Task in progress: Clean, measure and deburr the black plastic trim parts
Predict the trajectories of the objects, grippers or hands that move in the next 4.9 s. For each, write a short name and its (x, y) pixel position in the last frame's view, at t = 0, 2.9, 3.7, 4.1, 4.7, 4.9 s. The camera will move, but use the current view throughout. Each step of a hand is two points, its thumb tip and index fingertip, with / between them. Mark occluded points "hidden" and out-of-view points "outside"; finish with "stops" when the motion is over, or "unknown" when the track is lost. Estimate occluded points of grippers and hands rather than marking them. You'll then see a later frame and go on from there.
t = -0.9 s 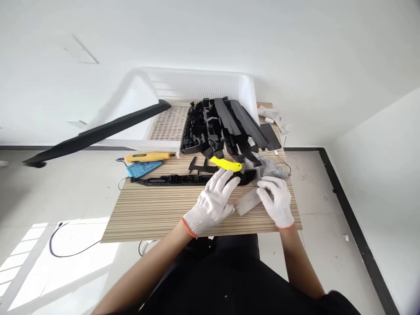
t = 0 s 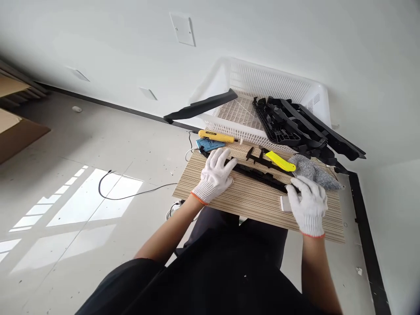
long black plastic trim part: (253, 173) (190, 160) (194, 154) stops
yellow rotary tool: (218, 136) hidden (145, 150) (151, 156) (169, 166) (177, 171)
right hand: (292, 186)/(293, 182) (213, 177)/(220, 175) (209, 170)/(214, 168) stops

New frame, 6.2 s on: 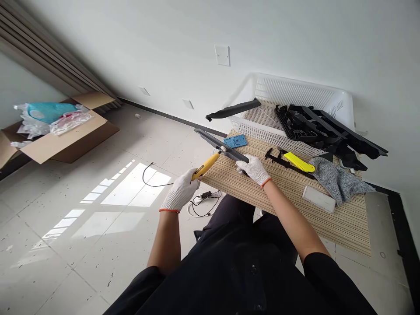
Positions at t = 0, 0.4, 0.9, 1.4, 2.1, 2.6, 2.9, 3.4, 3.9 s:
yellow rotary tool: (207, 165) (202, 160) (207, 163) (206, 163) (194, 153) (184, 150) (192, 152) (214, 164) (230, 171)
left hand: (199, 179)/(201, 174) (196, 174)/(196, 168) (201, 175)/(200, 168) (199, 175)/(197, 167) (191, 163)/(188, 157) (183, 159)/(178, 156) (190, 161)/(187, 157) (205, 177)/(207, 167) (217, 180)/(220, 175)
right hand: (235, 162)/(237, 161) (239, 156)/(242, 160) (243, 154)/(243, 157) (242, 154)/(243, 157) (240, 157)/(243, 161) (239, 157)/(243, 162) (242, 153)/(241, 161) (252, 148)/(239, 158) (257, 145)/(241, 157)

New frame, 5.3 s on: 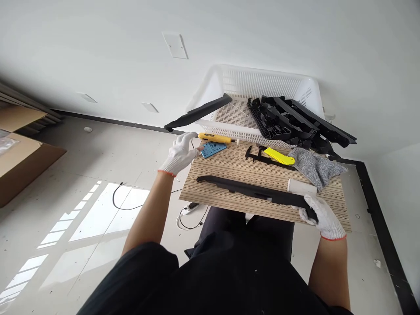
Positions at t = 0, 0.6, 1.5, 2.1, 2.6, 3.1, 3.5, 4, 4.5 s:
long black plastic trim part: (256, 191) (259, 188) (256, 185) (254, 185) (260, 186) (240, 181) (289, 201) (289, 198) (262, 189)
grey and white sharpening stone: (303, 187) (312, 173) (271, 150) stops
grey cloth: (316, 166) (316, 166) (316, 166) (319, 165) outside (260, 188) (234, 188) (231, 187) (283, 199)
left hand: (202, 150)/(198, 136) (216, 176)/(220, 169) (215, 177)/(218, 171) (216, 179)/(217, 173) (223, 181)/(223, 175) (226, 178)/(224, 176) (224, 179)/(223, 178) (223, 176)/(221, 172) (212, 173)/(220, 174)
right hand: (300, 193)/(299, 203) (309, 181)/(316, 167) (276, 157)/(271, 149) (331, 163)/(329, 167) outside (274, 187)/(269, 181) (244, 190)/(241, 183) (245, 188)/(243, 182) (285, 196)/(282, 184)

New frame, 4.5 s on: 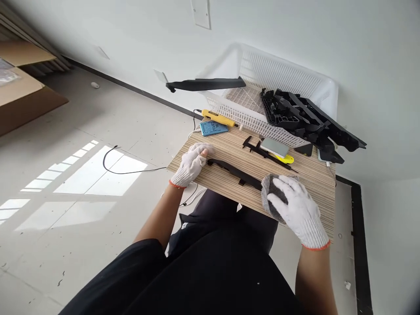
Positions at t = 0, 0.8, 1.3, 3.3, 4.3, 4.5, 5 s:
long black plastic trim part: (253, 181) (231, 171) (247, 178) (257, 190) (221, 170) (251, 178) (237, 173)
grey cloth: (272, 194) (237, 174) (198, 143) (204, 157) (232, 157) (220, 153) (245, 164)
left hand: (206, 151)/(214, 156) (191, 147)/(203, 150) (192, 144)/(200, 146) (175, 155)/(189, 164) (182, 145)/(191, 153) (183, 146)/(191, 154) (188, 144)/(193, 151)
right hand: (274, 194)/(274, 181) (255, 188)/(255, 177) (215, 163)/(215, 163) (215, 171)/(218, 169) (231, 175)/(231, 168) (213, 170)/(209, 161) (247, 184)/(244, 176)

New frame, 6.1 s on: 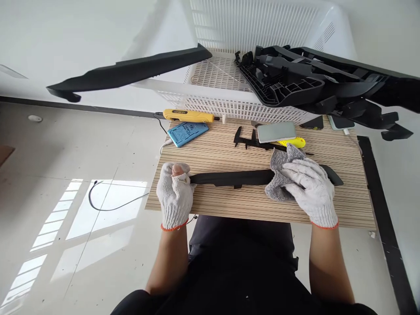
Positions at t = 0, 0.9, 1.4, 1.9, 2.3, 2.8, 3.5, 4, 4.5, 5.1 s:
long black plastic trim part: (256, 178) (257, 173) (251, 179) (267, 180) (266, 179) (269, 182) (256, 178) (238, 178) (284, 196) (258, 183)
grey cloth: (282, 173) (283, 168) (272, 174) (292, 169) (290, 166) (294, 166) (276, 174) (256, 180) (226, 182) (277, 181)
left hand: (175, 163)/(186, 172) (194, 162)/(200, 165) (204, 166)/(210, 172) (207, 168)/(212, 170) (209, 168)/(214, 170) (210, 168)/(216, 170) (210, 164)/(214, 170) (207, 162)/(211, 167) (209, 163)/(212, 169) (200, 159)/(206, 166)
right hand: (284, 177)/(281, 171) (283, 173)/(281, 166) (273, 177)/(273, 171) (291, 173)/(289, 169) (291, 172)/(291, 168) (293, 171)/(293, 168) (273, 180)/(273, 173) (254, 185)/(253, 175) (229, 190)/(225, 181) (287, 187)/(274, 182)

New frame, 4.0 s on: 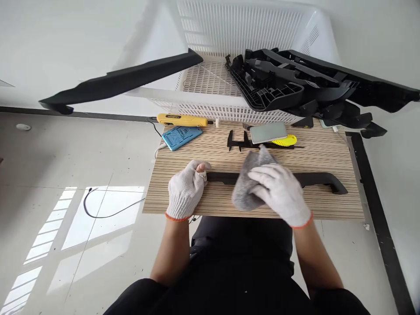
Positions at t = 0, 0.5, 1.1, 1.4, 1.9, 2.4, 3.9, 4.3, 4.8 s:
long black plastic trim part: (233, 179) (277, 193) (253, 182) (259, 182) (256, 181) (248, 178) (279, 179) stops
grey cloth: (251, 179) (221, 183) (271, 179) (285, 181) (275, 178) (268, 174) (317, 170) (341, 172) (330, 172)
left hand: (201, 164)/(207, 169) (203, 165)/(207, 170) (195, 161)/(201, 168) (194, 161)/(201, 167) (194, 161)/(201, 167) (190, 160)/(197, 166) (274, 168)/(264, 170) (274, 171)/(260, 169) (271, 167)/(260, 168)
right hand: (249, 184)/(248, 174) (225, 190)/(220, 182) (281, 185)/(269, 180) (287, 183)/(282, 178) (281, 181)/(276, 174) (274, 179)/(269, 172) (301, 175)/(302, 168) (340, 176)/(337, 168) (318, 182)/(326, 166)

